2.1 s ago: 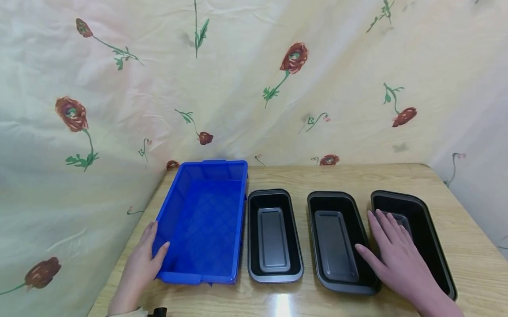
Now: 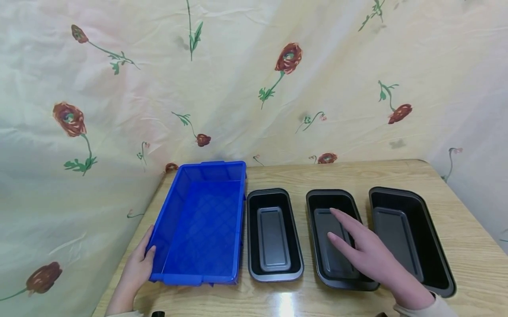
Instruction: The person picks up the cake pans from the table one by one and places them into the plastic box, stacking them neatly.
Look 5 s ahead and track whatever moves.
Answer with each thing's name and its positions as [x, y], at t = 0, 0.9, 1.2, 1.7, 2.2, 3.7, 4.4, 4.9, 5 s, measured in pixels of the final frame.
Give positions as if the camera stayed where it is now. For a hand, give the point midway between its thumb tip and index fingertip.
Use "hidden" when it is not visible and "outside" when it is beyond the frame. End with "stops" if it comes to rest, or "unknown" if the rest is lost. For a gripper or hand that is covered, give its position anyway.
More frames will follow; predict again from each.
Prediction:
small black loaf pan: [273, 234] [273, 234] [273, 234] [273, 234] [273, 234] [273, 233] [278, 233] [282, 228] [281, 227]
right hand: [336, 222] [323, 223] [318, 227] [311, 237] [307, 245] [305, 241] [309, 238] [313, 235] [314, 234]

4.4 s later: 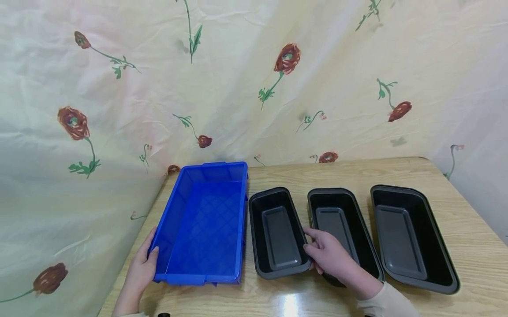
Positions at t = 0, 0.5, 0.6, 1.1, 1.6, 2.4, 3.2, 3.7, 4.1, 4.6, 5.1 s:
small black loaf pan: [279, 232] [283, 227] [282, 226] [281, 222] [281, 217] [276, 216] [269, 212] [265, 211] [263, 211] [259, 211] [256, 210]
right hand: [310, 237] [315, 234] [315, 233] [315, 230] [314, 226] [309, 224] [303, 220] [299, 218] [296, 218] [292, 217] [287, 216]

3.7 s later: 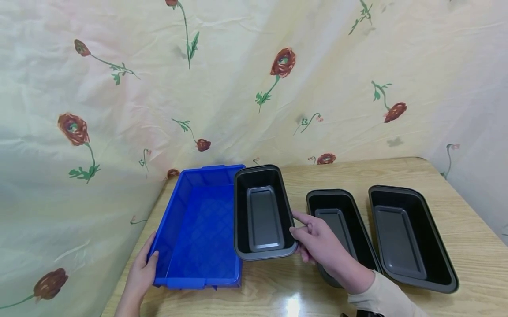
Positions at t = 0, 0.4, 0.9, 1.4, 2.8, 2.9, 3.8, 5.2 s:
small black loaf pan: [264, 212] [261, 213] [258, 213] [255, 212] [235, 211] [234, 211] [223, 212] [208, 218]
right hand: [297, 219] [295, 219] [290, 218] [286, 217] [266, 214] [265, 214] [253, 215] [239, 221]

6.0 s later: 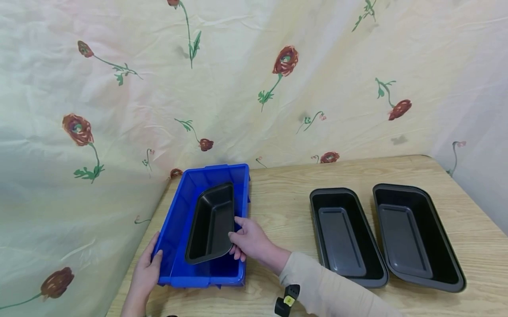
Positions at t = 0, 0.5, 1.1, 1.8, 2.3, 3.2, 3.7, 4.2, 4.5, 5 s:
right hand: [240, 224] [240, 225] [236, 228] [238, 238] [236, 232] [283, 285] unknown

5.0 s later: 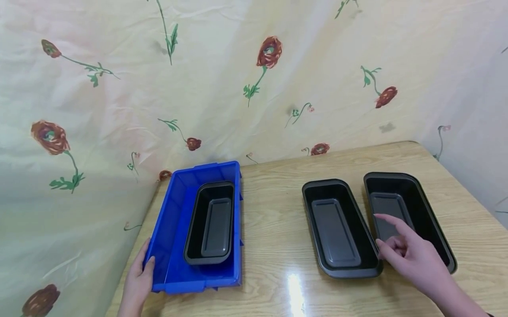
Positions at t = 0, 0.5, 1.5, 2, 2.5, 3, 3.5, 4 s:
medium black loaf pan: [339, 228] [339, 228] [336, 228] [335, 225] [328, 215] [324, 212] [323, 211] [320, 211]
right hand: [383, 228] [384, 243] [379, 249] [374, 240] [370, 231] [366, 228] stops

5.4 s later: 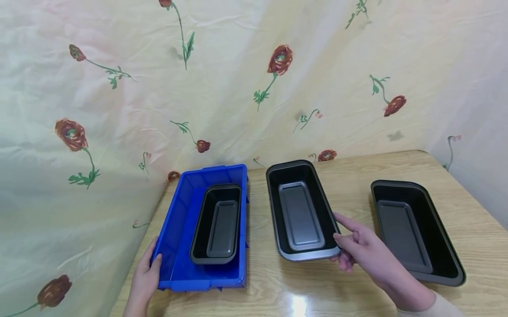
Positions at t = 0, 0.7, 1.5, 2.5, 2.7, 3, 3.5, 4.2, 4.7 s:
medium black loaf pan: [301, 210] [282, 210] [258, 210] [236, 211] [228, 213] [220, 216] [216, 220] stops
right hand: [340, 223] [318, 220] [293, 217] [271, 217] [263, 218] [253, 219] [246, 224] [242, 226] [240, 229]

